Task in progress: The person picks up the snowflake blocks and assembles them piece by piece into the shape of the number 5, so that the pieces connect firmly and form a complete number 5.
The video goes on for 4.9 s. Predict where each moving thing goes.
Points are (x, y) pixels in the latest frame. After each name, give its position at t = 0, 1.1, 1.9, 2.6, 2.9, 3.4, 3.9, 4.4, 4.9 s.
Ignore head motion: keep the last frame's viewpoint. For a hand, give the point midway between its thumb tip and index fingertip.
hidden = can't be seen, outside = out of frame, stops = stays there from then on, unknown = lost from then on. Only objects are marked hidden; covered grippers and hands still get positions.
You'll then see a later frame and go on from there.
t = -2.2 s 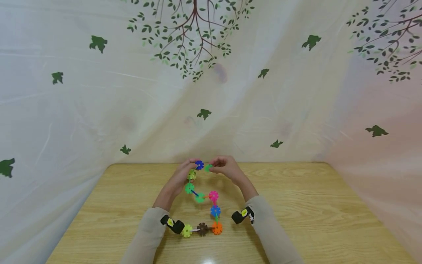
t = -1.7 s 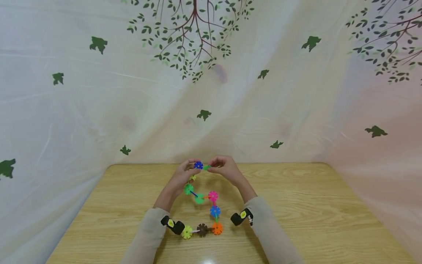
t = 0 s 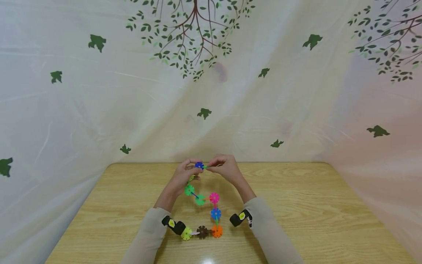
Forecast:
multicolored snowflake block chain: (200, 200) (200, 202) (198, 201) (189, 196) (187, 196) (188, 197) stops
green snowflake block: (206, 168) (206, 169) (204, 168) (194, 163) (192, 163) (193, 163) stops
left hand: (203, 166) (203, 167) (202, 166) (191, 161) (189, 160) (190, 161) stops
right hand: (207, 167) (207, 169) (207, 168) (201, 171) (197, 174) (194, 175) (192, 177) stops

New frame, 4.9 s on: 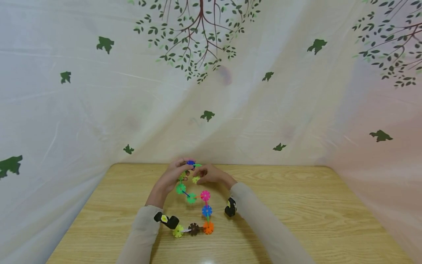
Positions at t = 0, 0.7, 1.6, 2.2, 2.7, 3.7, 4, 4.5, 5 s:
multicolored snowflake block chain: (192, 199) (196, 200) (200, 201) stops
green snowflake block: (198, 165) (203, 166) (205, 166) stops
yellow snowflake block: (196, 180) (207, 183) (214, 173) (215, 167) stops
left hand: (195, 164) (200, 164) (202, 166) (203, 166) stops
right hand: (196, 180) (207, 182) (214, 171) (215, 165) (214, 165) (213, 166) (213, 165) (216, 165) (217, 165)

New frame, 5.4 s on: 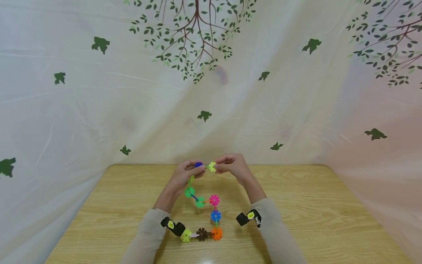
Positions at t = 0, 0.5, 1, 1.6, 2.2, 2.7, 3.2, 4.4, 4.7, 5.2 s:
multicolored snowflake block chain: (200, 202) (200, 203) (201, 204) (202, 204) (201, 205) (205, 200) (209, 194) (211, 196) (212, 194) (212, 192)
green snowflake block: (206, 167) (206, 168) hidden hidden (205, 168) (211, 164) (217, 161) (230, 167) (235, 170) (241, 180)
yellow snowflake block: (212, 167) (212, 167) (213, 168) (213, 168) (211, 168) (217, 164) (223, 161) (235, 169) (239, 173) (244, 184)
left hand: (204, 165) (204, 166) (206, 167) (206, 167) (203, 165) (191, 184) (193, 210) (189, 206) (188, 198) (189, 186)
right hand: (215, 164) (216, 165) (216, 166) (216, 166) (215, 165) (219, 161) (226, 159) (237, 166) (242, 172) (246, 184)

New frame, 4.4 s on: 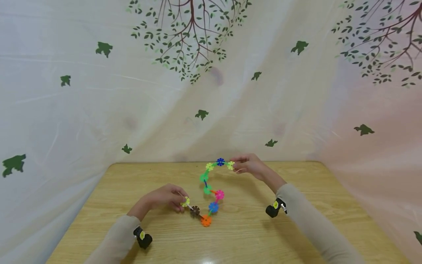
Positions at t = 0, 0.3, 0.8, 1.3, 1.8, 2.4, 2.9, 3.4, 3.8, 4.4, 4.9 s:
green snowflake block: (226, 164) (231, 166) (237, 176) (239, 185) (238, 193) (237, 194) (237, 194) (237, 195) (237, 194) (235, 199) (233, 209)
yellow snowflake block: (231, 166) (236, 169) (240, 180) (241, 190) (238, 198) (237, 200) (237, 200) (237, 200) (237, 199) (234, 205) (230, 215)
left hand: (187, 200) (186, 193) (187, 182) (189, 176) (190, 173) (190, 173) (187, 175) (182, 186) (181, 192) (183, 190) (186, 184)
right hand: (233, 163) (238, 168) (242, 179) (244, 190) (242, 198) (241, 200) (245, 194) (237, 178) (231, 178) (232, 183) (235, 191)

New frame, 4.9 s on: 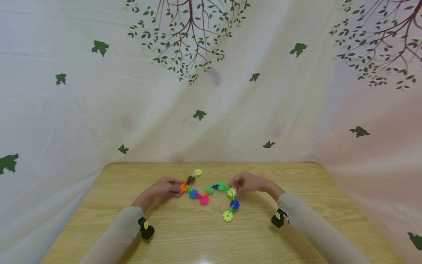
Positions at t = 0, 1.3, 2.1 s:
green snowflake block: (231, 210) (216, 220) (209, 218)
yellow snowflake block: (228, 216) (209, 222) (202, 219)
left hand: (184, 186) (197, 176) (197, 174)
right hand: (233, 192) (233, 208) (228, 210)

